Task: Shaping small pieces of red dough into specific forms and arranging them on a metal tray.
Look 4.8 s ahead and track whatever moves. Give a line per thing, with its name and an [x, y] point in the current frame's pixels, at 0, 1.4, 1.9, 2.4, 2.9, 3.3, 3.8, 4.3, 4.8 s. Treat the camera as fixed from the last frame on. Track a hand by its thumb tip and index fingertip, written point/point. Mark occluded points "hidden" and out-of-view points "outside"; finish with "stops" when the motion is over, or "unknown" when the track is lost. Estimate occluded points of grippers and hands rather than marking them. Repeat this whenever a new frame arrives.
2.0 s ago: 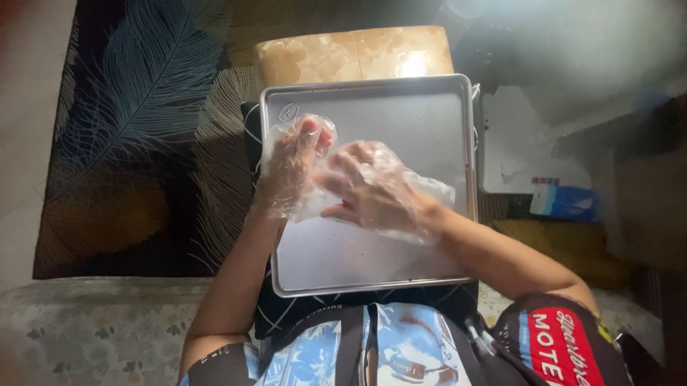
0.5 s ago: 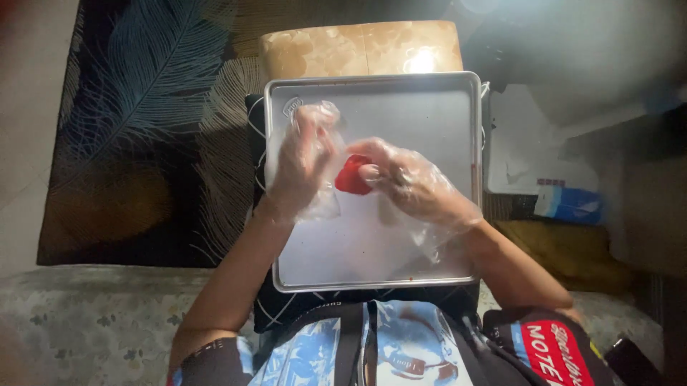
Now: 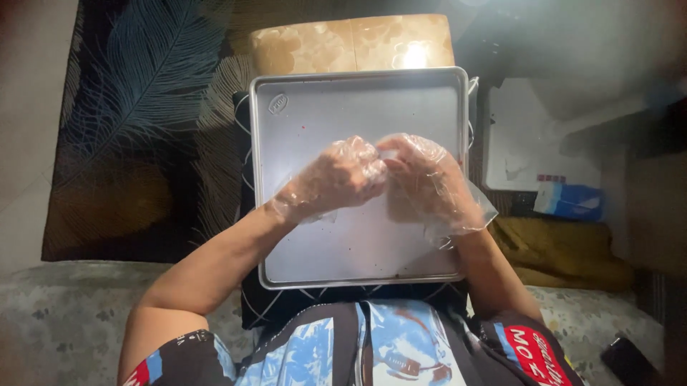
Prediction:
red dough piece: [380, 163] hidden hidden [354, 162] [368, 162] [365, 157] [365, 154] [366, 151] [373, 169]
square metal tray: [361, 177] [361, 177] [361, 177] [361, 176] [353, 166] [352, 164] [355, 171] [353, 177] [353, 177]
left hand: [387, 175]/[367, 178] [366, 182]/[385, 185] [386, 170]/[364, 175] [366, 165]/[364, 179] [384, 160]/[366, 157] [384, 150]/[356, 157] [390, 169]/[375, 170] [373, 182]/[381, 176] [384, 158]/[396, 143]
right hand: [381, 164]/[374, 142] [384, 168]/[381, 152] [386, 172]/[385, 158] [442, 282]/[432, 268] [457, 273]/[461, 241] [480, 323]/[478, 300] [456, 268]/[442, 256] [507, 217]/[496, 206] [360, 94]/[354, 61]

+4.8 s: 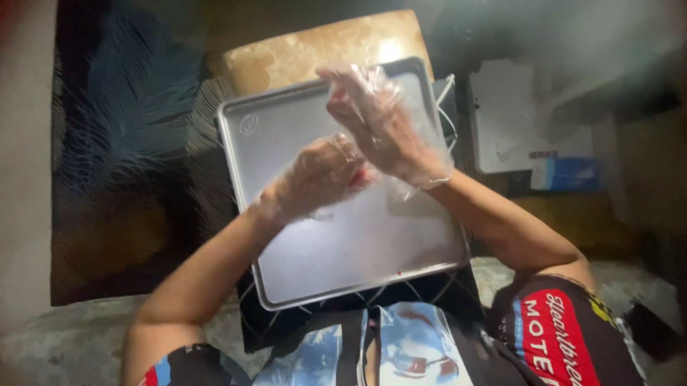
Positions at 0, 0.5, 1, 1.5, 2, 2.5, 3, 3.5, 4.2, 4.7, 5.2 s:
red dough piece: [357, 175] [337, 176] [319, 176] [311, 175] [302, 173] [325, 187] [327, 185] [328, 184] [331, 178] [315, 175] [302, 173]
left hand: [367, 162]/[376, 145] [304, 154]/[297, 110] [313, 151]/[303, 127] [308, 156]/[302, 128] [309, 158]/[302, 128] [304, 152]/[298, 118] [297, 157]/[296, 136] [282, 153]/[291, 138] [304, 158]/[301, 142] stops
right hand: [332, 103]/[321, 72] [303, 213]/[304, 205] [307, 202]/[325, 189] [295, 196]/[315, 197] [290, 201]/[289, 188] [291, 205]/[313, 195] [304, 197]/[299, 176] [310, 217]/[336, 194] [312, 202]/[319, 199] [306, 192]/[320, 187] [304, 211]/[298, 187]

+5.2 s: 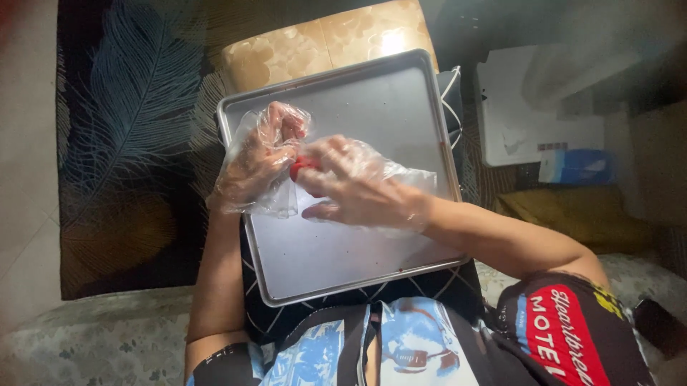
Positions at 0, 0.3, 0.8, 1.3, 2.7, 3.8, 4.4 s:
red dough piece: [304, 168] [309, 173] [317, 181] [324, 188] hidden hidden hidden
left hand: [303, 152]/[306, 136] [278, 132]/[288, 130] [302, 152]/[306, 134] stops
right hand: [306, 208]/[301, 183] [291, 201]/[279, 174] [319, 203]/[337, 189] [296, 204]/[322, 184] [310, 188]/[317, 185] [311, 185]/[289, 183] [322, 177]/[317, 183]

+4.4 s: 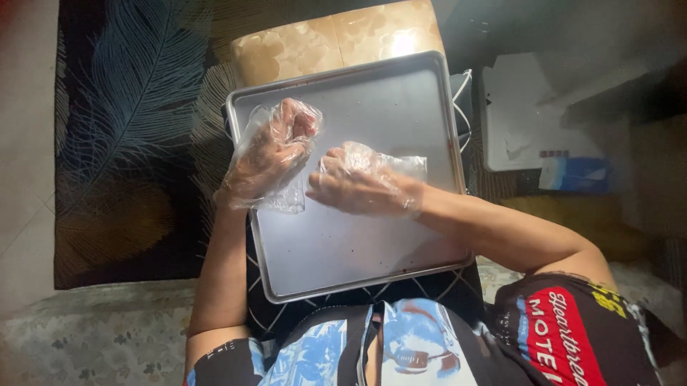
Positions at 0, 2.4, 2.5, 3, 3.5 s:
left hand: [312, 146]/[313, 132] [262, 126]/[288, 110] [261, 127]/[287, 111] [261, 124]/[288, 110] [314, 148]/[314, 126]
right hand: [328, 176]/[322, 181] [304, 221]/[303, 203] [301, 219]/[303, 203] [321, 198]/[314, 183] [299, 198]/[316, 185]

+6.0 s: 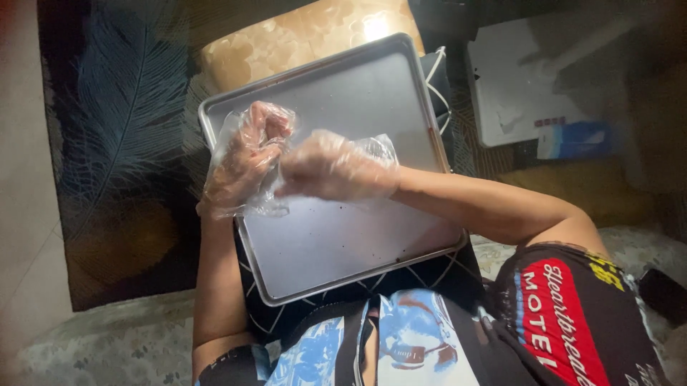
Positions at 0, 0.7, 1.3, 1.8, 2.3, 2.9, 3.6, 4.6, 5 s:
left hand: [252, 141]/[269, 118] [241, 136]/[262, 116] [232, 134]/[258, 114] [230, 131]/[258, 111] [276, 156]/[276, 124] [248, 147]/[259, 120] [285, 151]/[287, 136] [239, 137]/[263, 124] [254, 139]/[261, 129]
right hand: [283, 193]/[304, 190] [296, 185]/[305, 178] [287, 212]/[292, 179] [291, 205]/[277, 147] [298, 183]/[285, 197] [293, 210]/[293, 200] [286, 227]/[301, 192] [308, 183]/[300, 184] [286, 180]/[305, 179]

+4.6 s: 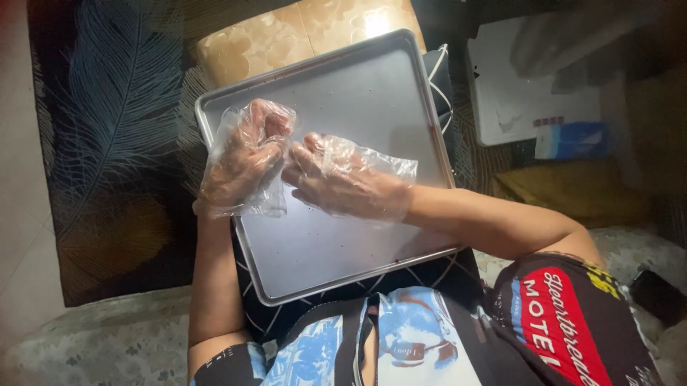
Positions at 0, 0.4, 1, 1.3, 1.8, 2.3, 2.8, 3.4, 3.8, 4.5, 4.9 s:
red dough piece: hidden [316, 168] [336, 182] [346, 189] [330, 167] hidden hidden [338, 164] [330, 138] hidden hidden
left hand: [242, 131]/[267, 118] [257, 133]/[265, 123] [366, 193]/[356, 185] [371, 187]/[349, 178] [356, 181]/[339, 174] [364, 147]/[347, 158] [364, 181]/[350, 179] [353, 165]/[334, 169] [369, 166]/[353, 160] [359, 186]/[344, 178] [378, 191]/[349, 184]
right hand: [312, 179]/[304, 180] [291, 176]/[310, 175] [346, 125]/[331, 119] [354, 114]/[338, 111] [350, 115]/[339, 109] [348, 114]/[336, 109] [341, 115]/[334, 111] [334, 121]/[327, 110] [340, 123]/[331, 112] [336, 123]/[328, 111] [332, 122]/[321, 122]

